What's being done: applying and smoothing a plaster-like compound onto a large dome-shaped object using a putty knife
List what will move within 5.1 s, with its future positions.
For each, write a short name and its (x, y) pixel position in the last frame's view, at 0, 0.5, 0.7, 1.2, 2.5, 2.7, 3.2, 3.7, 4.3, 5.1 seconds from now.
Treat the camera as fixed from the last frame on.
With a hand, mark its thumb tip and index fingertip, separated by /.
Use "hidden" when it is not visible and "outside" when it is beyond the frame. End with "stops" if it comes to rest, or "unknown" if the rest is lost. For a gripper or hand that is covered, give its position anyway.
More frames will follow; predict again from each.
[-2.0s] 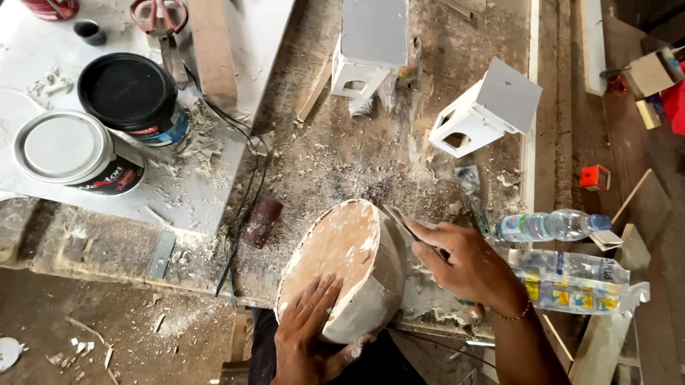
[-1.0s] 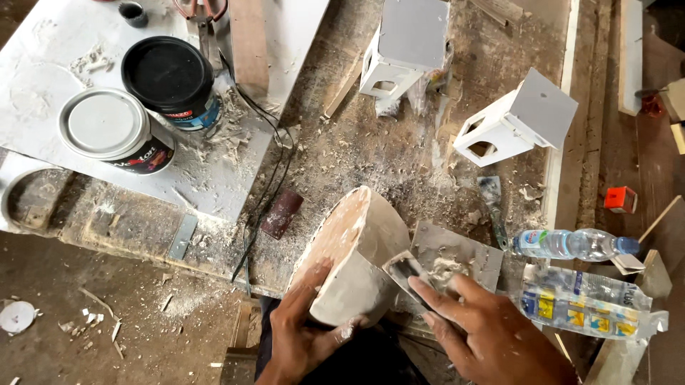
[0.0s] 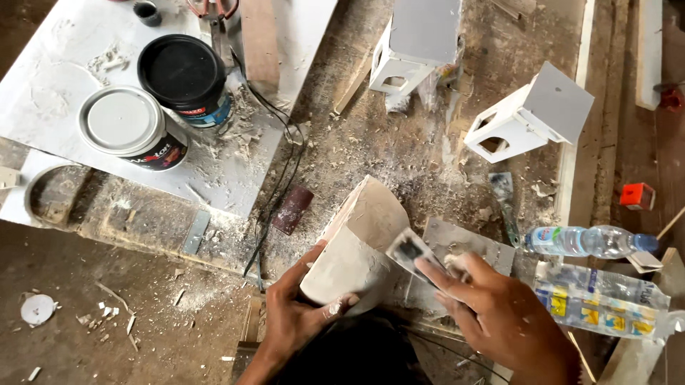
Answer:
large plaster-coated dome: (358, 246) (337, 242) (333, 241) (339, 219) (333, 239) (331, 241) (333, 245) (380, 265) stops
wood-handled putty knife: (432, 272) (463, 288) (475, 299) (476, 328) (519, 305) (516, 300) (476, 302) (452, 234) stops
left hand: (354, 303)/(324, 248) (322, 281)/(302, 235) (308, 269)/(292, 226) (283, 198)/(302, 207) (287, 229)/(284, 217) (280, 227)/(276, 225) (294, 240)/(291, 229) (354, 269)/(347, 240) stops
right hand: (445, 298)/(418, 258) (468, 305)/(457, 262) (482, 318)/(482, 277) (481, 348)/(482, 310) (523, 315)/(513, 287) (522, 313)/(511, 290) (476, 312)/(480, 294) (454, 257)/(455, 220) (448, 262)/(447, 226) (450, 254)/(446, 225)

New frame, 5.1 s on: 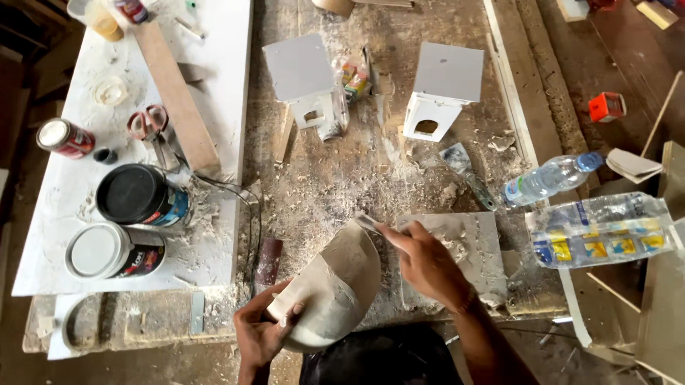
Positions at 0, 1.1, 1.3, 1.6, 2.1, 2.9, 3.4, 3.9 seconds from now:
wood-handled putty knife: (387, 235) (386, 267) (371, 245) (385, 257) (358, 260) (467, 279) (463, 285) (471, 292)
left hand: (301, 306)/(294, 283) (298, 305)/(291, 285) (303, 306)/(295, 285) (298, 306)/(290, 284) (299, 307)/(290, 284) (285, 304)/(273, 288) (289, 306)/(279, 286) (288, 307)/(279, 288)
right hand: (398, 251)/(381, 227) (396, 284)/(378, 253) (381, 269)/(362, 239) (392, 285)/(374, 250) (379, 277)/(356, 250) (468, 300)/(458, 273) (471, 307)/(459, 279) (475, 305)/(466, 280)

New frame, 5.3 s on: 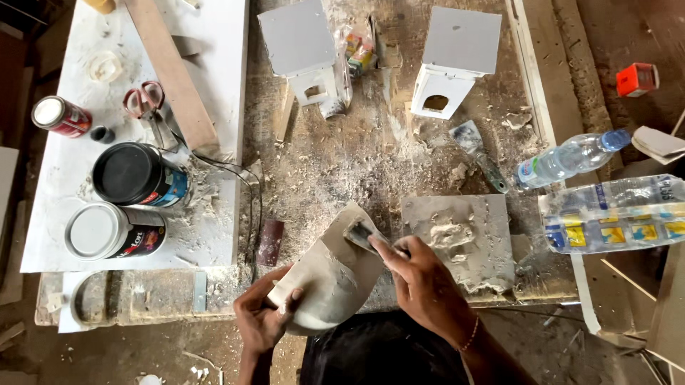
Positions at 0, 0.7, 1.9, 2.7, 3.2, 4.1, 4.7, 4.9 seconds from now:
wood-handled putty knife: (380, 245) (384, 250) (395, 263) (384, 240) (385, 229) (378, 222) (377, 243) (394, 252)
right hand: (397, 266)/(376, 237) (397, 274)/(376, 241) (406, 280)/(389, 246) (394, 261)/(379, 228) (400, 253)/(380, 221) (391, 243)/(371, 215) (388, 264)/(369, 232) (406, 281)/(389, 246)

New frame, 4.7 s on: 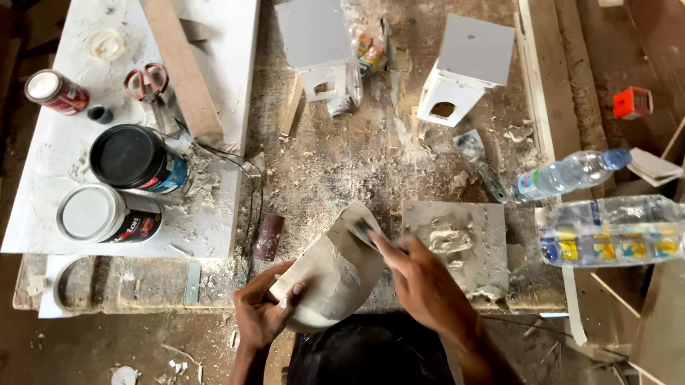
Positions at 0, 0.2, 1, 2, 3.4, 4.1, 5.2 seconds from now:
wood-handled putty knife: (382, 243) (398, 253) (387, 270) (399, 239) (372, 198) (363, 209) (364, 191)
right hand: (391, 265)/(375, 232) (408, 283)/(393, 247) (400, 295)/(377, 257) (423, 256)/(393, 225) (379, 205)/(362, 202) (365, 218)/(355, 213) (360, 193)/(359, 203)

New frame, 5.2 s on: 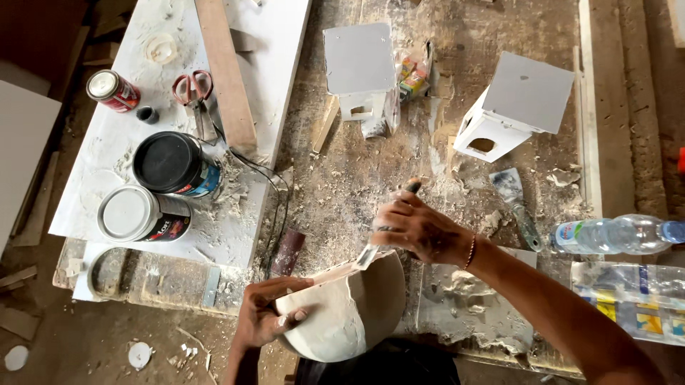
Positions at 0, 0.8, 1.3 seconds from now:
wood-handled putty knife: (385, 229) (462, 270) (412, 270)
right hand: (381, 230)/(378, 242) (466, 258)/(451, 246) (423, 287)/(409, 265)

